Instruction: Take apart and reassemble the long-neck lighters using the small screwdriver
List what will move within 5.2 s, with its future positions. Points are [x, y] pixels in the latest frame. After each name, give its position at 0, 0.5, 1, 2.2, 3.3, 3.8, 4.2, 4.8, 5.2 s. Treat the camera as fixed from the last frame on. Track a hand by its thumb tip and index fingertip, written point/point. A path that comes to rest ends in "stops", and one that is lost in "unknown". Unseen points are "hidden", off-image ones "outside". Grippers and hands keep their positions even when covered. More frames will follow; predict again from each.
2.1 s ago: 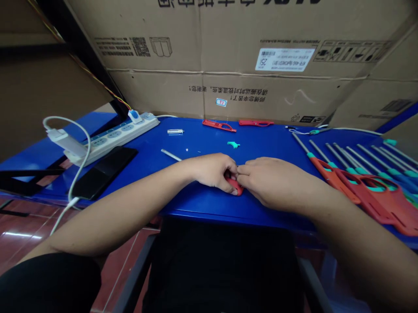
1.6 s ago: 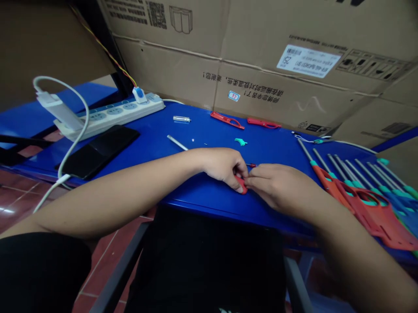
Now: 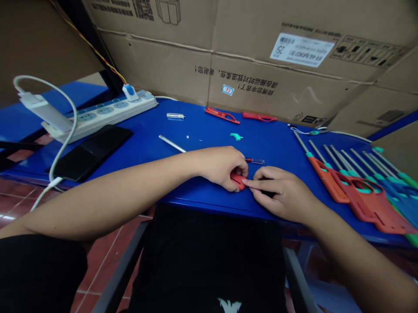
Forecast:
red long-neck lighter: [236, 179] [237, 180] [241, 176] [241, 175] [240, 175] [243, 173] [244, 180] stops
small screwdriver: [250, 160] [252, 159] [279, 160] [271, 159] [263, 159] [258, 161] [266, 156] [267, 159] [267, 159]
left hand: [236, 190]/[244, 181] [240, 195]/[243, 183] [246, 191]/[252, 177] [246, 190]/[249, 176] [247, 189]/[249, 175] [250, 187]/[254, 175] [260, 175]/[251, 181] [256, 180]/[252, 184] [258, 181]/[255, 184]
right hand: [254, 188]/[241, 185] [254, 166]/[250, 157] [298, 156]/[282, 163] [290, 158]/[272, 162] [262, 153]/[253, 145] [252, 151]/[268, 157] [281, 153]/[273, 149] [272, 152]/[289, 152] [268, 147]/[284, 149]

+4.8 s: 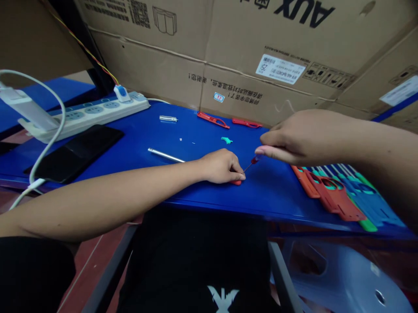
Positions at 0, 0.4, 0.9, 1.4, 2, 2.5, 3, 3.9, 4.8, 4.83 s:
red long-neck lighter: [234, 182] [234, 183] [237, 184] [236, 185] [235, 184] [226, 191] [229, 181] [229, 181] [242, 117] [242, 114]
small screwdriver: [253, 161] [253, 161] [256, 166] [257, 166] [254, 162] [248, 175] [247, 167] [251, 166] [238, 159] [238, 159]
left hand: [245, 180]/[240, 184] [246, 181]/[244, 183] [249, 181]/[247, 184] [246, 182]/[244, 186] [245, 185]/[243, 186] [235, 196]/[243, 188] [223, 193]/[233, 184] [225, 195]/[238, 180] [226, 119]/[222, 110] [224, 114]/[218, 114]
right hand: [257, 154]/[271, 155] [254, 150]/[267, 152] [258, 157]/[282, 157] [257, 159]/[272, 156] [261, 155]/[269, 154] [252, 173]/[260, 167] [254, 170]/[253, 167] [257, 169]/[260, 166] [230, 138]/[230, 106] [231, 138]/[232, 108]

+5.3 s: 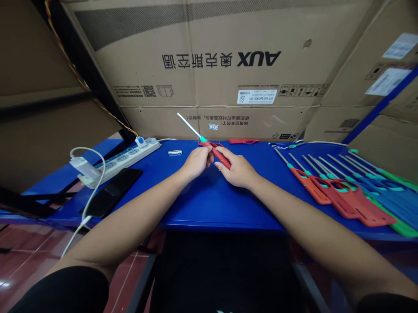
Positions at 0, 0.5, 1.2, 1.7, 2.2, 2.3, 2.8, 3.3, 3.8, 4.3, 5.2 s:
red long-neck lighter: [216, 152] [253, 155] [294, 183] stops
red lighter casing half with trigger loop: [213, 144] [213, 144] [213, 144] [213, 145] [211, 143] [207, 147] [227, 201] [223, 199] [227, 200] [229, 200] [236, 203]
lighter neck with teal collar and wires: [292, 145] [292, 145] [292, 145] [293, 144] [295, 131] [289, 145] [270, 192] [254, 196] [257, 198] [256, 199] [253, 202]
left hand: [211, 148]/[212, 160] [197, 129]/[199, 154] [188, 128]/[190, 144] [205, 145]/[204, 141] [204, 148]/[203, 143] [202, 147]/[200, 143] [213, 204]/[221, 195] [222, 185]/[225, 189] [225, 198]/[222, 199] [225, 195]/[223, 197] [232, 207]/[233, 208]
right hand: [219, 165]/[214, 150] [254, 166]/[255, 154] [288, 148]/[291, 147] [290, 144]/[290, 138] [295, 140]/[288, 135] [290, 150]/[283, 144] [278, 193]/[268, 186] [271, 200]/[259, 194] [275, 203]/[264, 196] [270, 206]/[259, 195] [261, 209]/[253, 206]

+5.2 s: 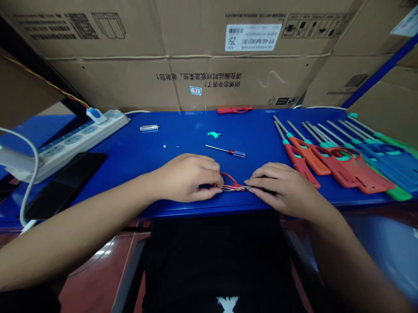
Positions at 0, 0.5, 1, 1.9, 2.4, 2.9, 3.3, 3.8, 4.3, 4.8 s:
lighter neck with teal collar and wires: [248, 187] [250, 187] [245, 187] [238, 182] [238, 182] [243, 182] [243, 182] [241, 180] [247, 182] [242, 181]
left hand: [221, 191]/[222, 192] [238, 209]/[242, 183] [234, 192]/[241, 193] [237, 193]/[238, 187] [236, 185]/[233, 184] [234, 184]/[233, 184] [233, 182]/[233, 184] stops
right hand: [254, 189]/[246, 186] [256, 190]/[247, 185] [254, 190]/[245, 184] [249, 188]/[236, 183] [245, 186]/[231, 183] [245, 184]/[232, 182] [248, 184]/[234, 183] [246, 182]/[233, 181] [242, 184]/[231, 184] [244, 186]/[231, 182]

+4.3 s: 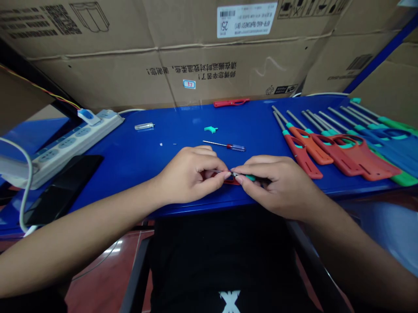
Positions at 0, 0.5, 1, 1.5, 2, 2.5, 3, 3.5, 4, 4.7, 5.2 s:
lighter neck with teal collar and wires: [246, 177] [240, 175] [244, 172] [245, 173] [243, 173] [242, 175] [242, 175] [243, 173] [241, 174] [235, 175] [237, 172]
left hand: [229, 176]/[228, 180] [229, 175]/[228, 180] [227, 178]/[234, 171] [228, 177]/[230, 174] [230, 176]/[230, 176] [231, 176]/[231, 176] [232, 177]/[232, 174] [231, 173]/[229, 173] [231, 178]/[231, 179] [224, 177]/[226, 178] [220, 173]/[226, 175]
right hand: [240, 179]/[229, 179] [243, 181]/[229, 177] [249, 179]/[237, 174] [251, 179]/[238, 174] [249, 180]/[234, 174] [250, 183]/[232, 176] [249, 182]/[232, 177] [250, 180]/[233, 174] [248, 181]/[230, 177] [242, 181]/[228, 178] [243, 178]/[228, 174]

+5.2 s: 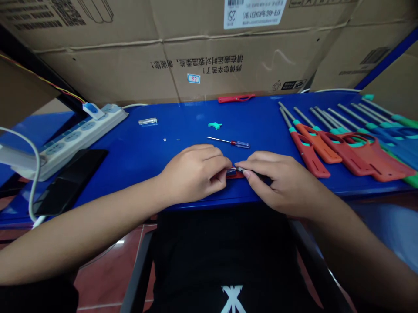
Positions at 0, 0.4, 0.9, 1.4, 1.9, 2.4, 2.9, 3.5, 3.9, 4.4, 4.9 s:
red lighter casing half with trigger loop: [232, 176] [233, 160] [233, 159] [233, 159] [233, 159] [233, 159] [233, 159] [220, 177] [221, 181] stops
lighter neck with teal collar and wires: [241, 169] [242, 168] [245, 169] [246, 169] [255, 170] [252, 170] [239, 182] [252, 173] [254, 171] stops
left hand: [224, 170]/[230, 171] [225, 169]/[230, 169] [226, 172]/[230, 170] [229, 171]/[234, 170] [237, 176]/[239, 170] [229, 171]/[239, 169] [235, 181]/[236, 180] [230, 182]/[237, 175] [230, 176]/[235, 174] [227, 171]/[233, 174] [225, 171]/[228, 171]
right hand: [248, 175]/[232, 171] [248, 174]/[233, 169] [244, 175]/[233, 166] [247, 175]/[235, 165] [249, 174]/[246, 170] [246, 173]/[242, 171] [243, 184]/[235, 184] [249, 180]/[240, 177] [251, 177]/[243, 174] [250, 176]/[243, 172] [249, 174]/[243, 170]

